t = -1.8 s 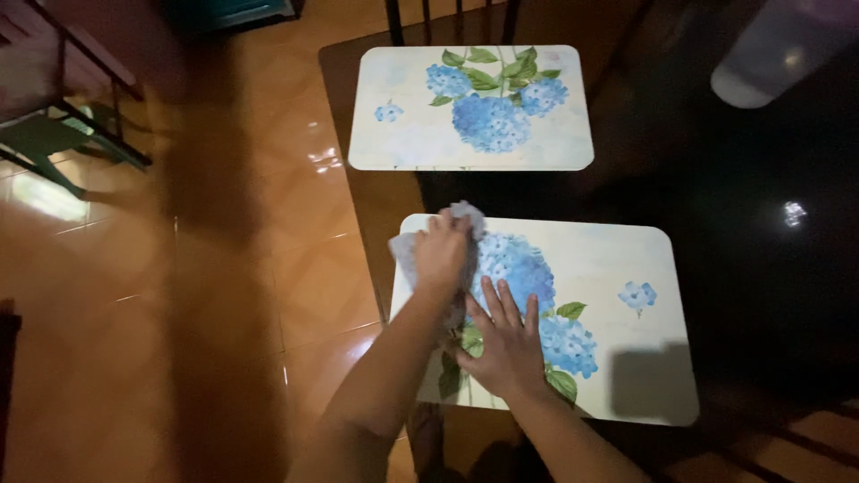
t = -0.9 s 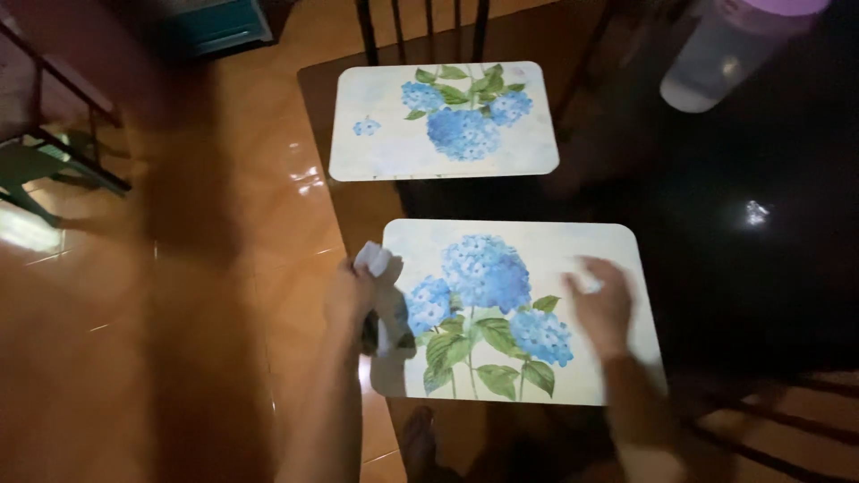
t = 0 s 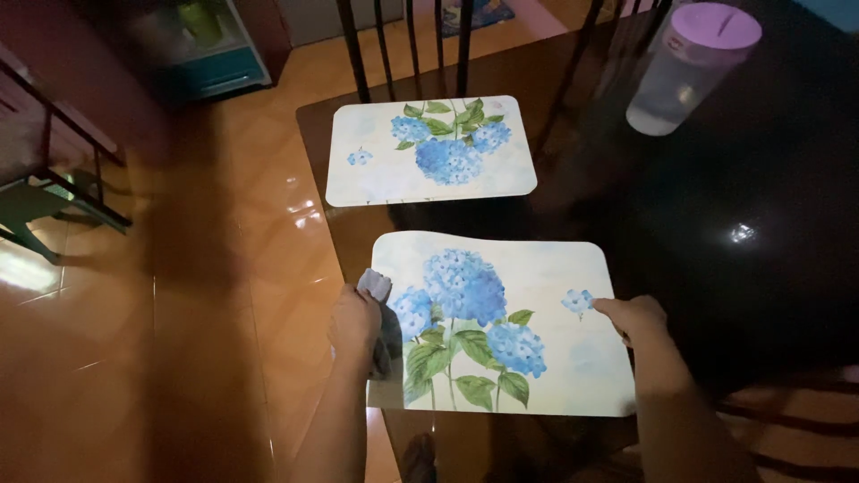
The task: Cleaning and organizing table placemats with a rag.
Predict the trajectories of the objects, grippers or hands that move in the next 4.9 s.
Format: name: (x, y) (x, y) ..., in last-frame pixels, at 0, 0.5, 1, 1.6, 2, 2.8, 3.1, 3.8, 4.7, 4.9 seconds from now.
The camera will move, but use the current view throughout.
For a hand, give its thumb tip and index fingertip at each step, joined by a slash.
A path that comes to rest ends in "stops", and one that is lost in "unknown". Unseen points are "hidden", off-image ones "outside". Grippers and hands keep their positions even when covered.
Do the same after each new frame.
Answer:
light grey rag: (372, 293) (369, 295) (366, 324) (486, 333) stops
blue hydrangea placemat: (494, 325) (494, 318) (542, 302) (557, 236) (525, 215) (491, 203) (468, 156) (445, 151) (445, 155) (439, 115)
blue hydrangea placemat: (429, 150) (429, 150) (429, 150) (429, 150) (429, 150) (429, 150) (429, 150) (429, 150) (443, 3) outside
left hand: (363, 289)/(358, 294) (374, 297)/(362, 297) (379, 307)/(371, 275) (423, 279)/(359, 258) (366, 244)/(349, 231) (376, 267)/(359, 269) (364, 225)/(340, 205) (334, 179)/(316, 159) (335, 170)/(340, 166) (349, 191)/(315, 158)
right hand: (594, 301)/(617, 323) (585, 283)/(591, 275) (661, 265)/(670, 243) (715, 248)/(722, 222) (671, 239)/(680, 220) (595, 243)/(602, 235) (575, 201)/(595, 186) (534, 173)/(549, 165) (536, 166)/(550, 154) (540, 153)/(555, 144)

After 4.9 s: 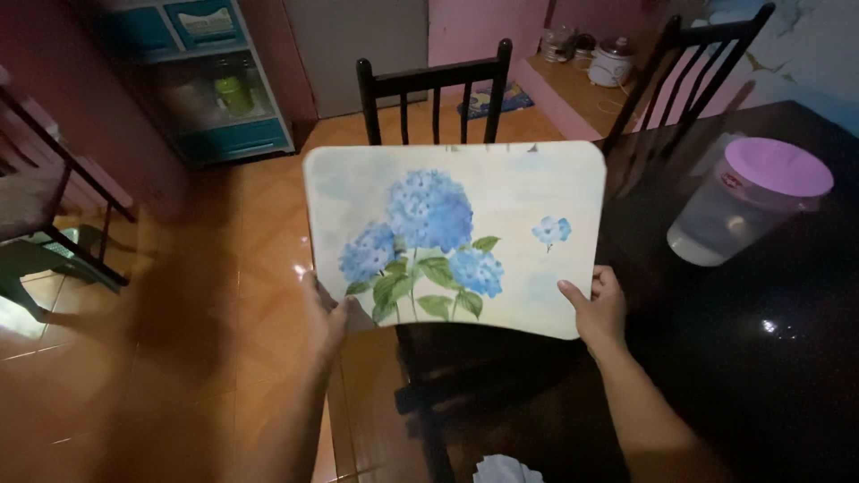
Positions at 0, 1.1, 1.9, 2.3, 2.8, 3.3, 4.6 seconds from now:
light grey rag: (506, 471) (506, 471) (475, 478) (480, 476) (613, 480) (426, 470) (585, 380)
blue hydrangea placemat: (454, 237) (480, 256) (478, 243) stops
left hand: (349, 302)/(317, 264) (384, 315)/(376, 301) (400, 315)/(384, 290) outside outside/(683, 473) outside/(444, 449) (629, 426)/(652, 377)
right hand: (561, 283)/(578, 275) (595, 293)/(615, 279) (497, 436)/(528, 428) (503, 468)/(502, 446) outside outside outside/(638, 461)

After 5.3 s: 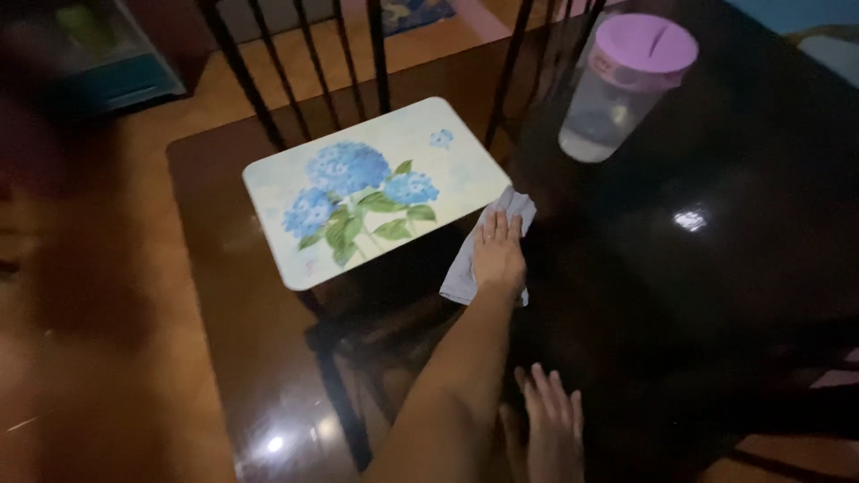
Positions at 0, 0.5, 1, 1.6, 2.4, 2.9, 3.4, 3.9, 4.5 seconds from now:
light grey rag: (491, 251) (322, 353) (211, 379) (312, 361) (606, 300) (638, 440) outside outside outside
left hand: (512, 242)/(513, 212) (339, 340)/(345, 308) (199, 368)/(234, 350) (353, 352)/(341, 316) (649, 323)/(659, 292) outside outside outside outside
right hand: (511, 409)/(527, 372) (506, 420)/(522, 383) (508, 415)/(526, 382) (512, 467)/(522, 429) outside outside outside/(587, 467) outside outside/(395, 481)

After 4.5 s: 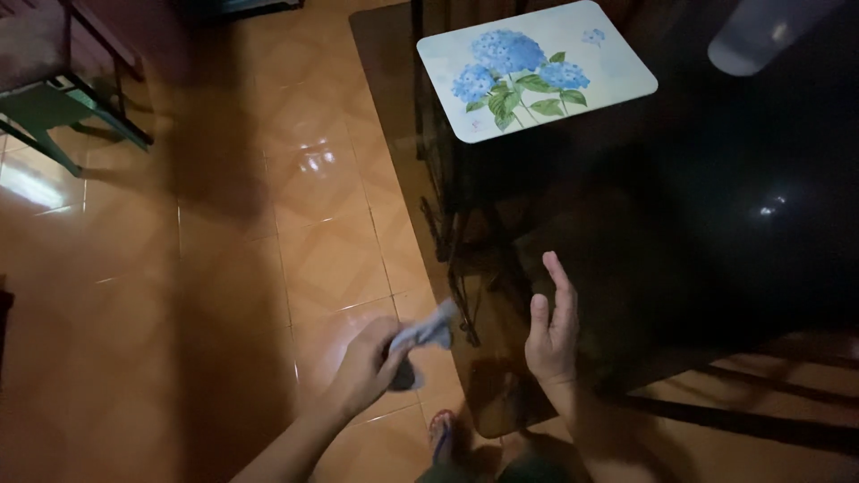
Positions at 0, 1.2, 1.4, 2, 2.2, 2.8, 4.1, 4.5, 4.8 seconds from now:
light grey rag: (419, 342) (498, 269) (477, 237) (455, 260) (478, 319) (423, 190) (658, 193) (561, 242) (500, 212)
left hand: (411, 346)/(417, 339) (436, 307)/(414, 283) (437, 311)/(416, 287) (430, 307)/(395, 287) (430, 308)/(395, 287) (430, 307)/(393, 287) (427, 264)/(398, 240) stops
right hand: (537, 297)/(550, 258) (458, 298)/(459, 248) (449, 251)/(445, 213) (440, 279)/(416, 244) (472, 357)/(445, 319) (402, 206)/(387, 176) (634, 195)/(639, 167) (545, 255)/(542, 235) (476, 218)/(470, 184)

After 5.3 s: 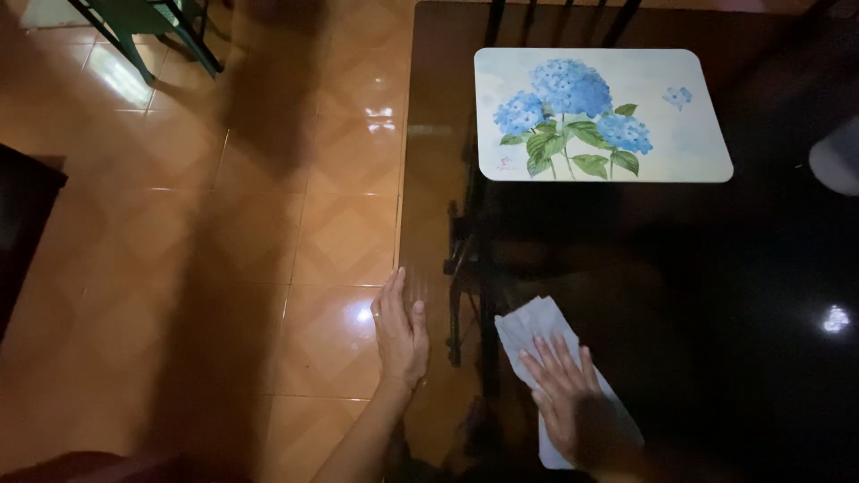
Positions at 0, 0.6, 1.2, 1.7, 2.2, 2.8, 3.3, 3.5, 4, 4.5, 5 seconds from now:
light grey rag: (561, 382) (532, 315) (530, 311) (471, 300) (527, 261) (475, 246) (631, 239) (726, 240) (755, 230) outside outside
left hand: (420, 300)/(399, 270) (418, 301)/(398, 271) (398, 302)/(395, 278) (397, 300)/(396, 284) (407, 258)/(385, 235) (412, 252)/(384, 230) (404, 256)/(383, 232) (407, 254)/(385, 231) (402, 261)/(379, 237) (397, 259)/(378, 239) (414, 241)/(391, 223)
right hand: (539, 378)/(528, 342) (508, 317)/(505, 284) (498, 314)/(501, 272) (442, 304)/(443, 265) (511, 261)/(505, 225) (455, 249)/(454, 215) (612, 233)/(602, 211) (700, 233)/(704, 203) (731, 224)/(744, 190) outside outside

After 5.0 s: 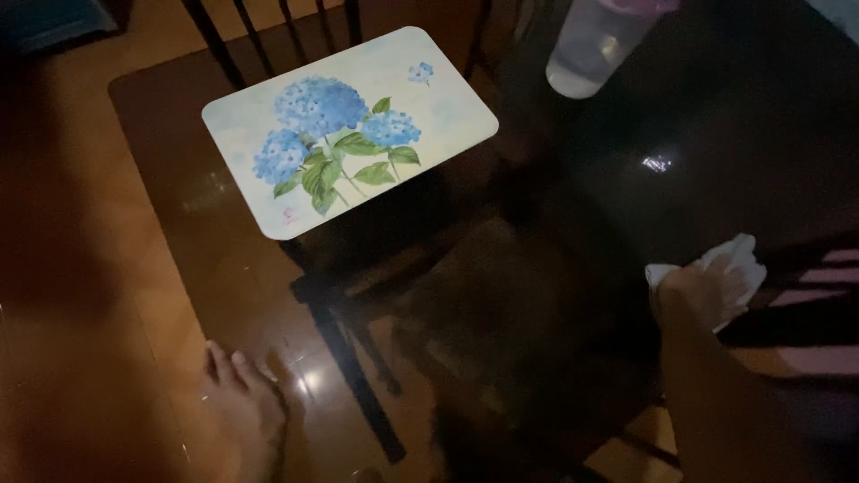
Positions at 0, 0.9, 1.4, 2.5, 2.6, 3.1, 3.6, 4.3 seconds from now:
light grey rag: (711, 283) (543, 414) outside (301, 387) (306, 388) outside (342, 462) (340, 427)
left hand: (239, 353)/(209, 345) (267, 323)/(231, 311) (262, 318)/(237, 306) (309, 360)/(295, 331) (307, 370)/(297, 339) outside/(352, 463) (306, 444)/(277, 432) (287, 404)/(290, 421)
right hand: (695, 261)/(726, 255) (526, 408)/(542, 380) outside/(353, 455) (508, 377)/(512, 338) (508, 374)/(512, 335) (503, 376)/(508, 332) (497, 371)/(504, 325) (401, 405)/(391, 355)

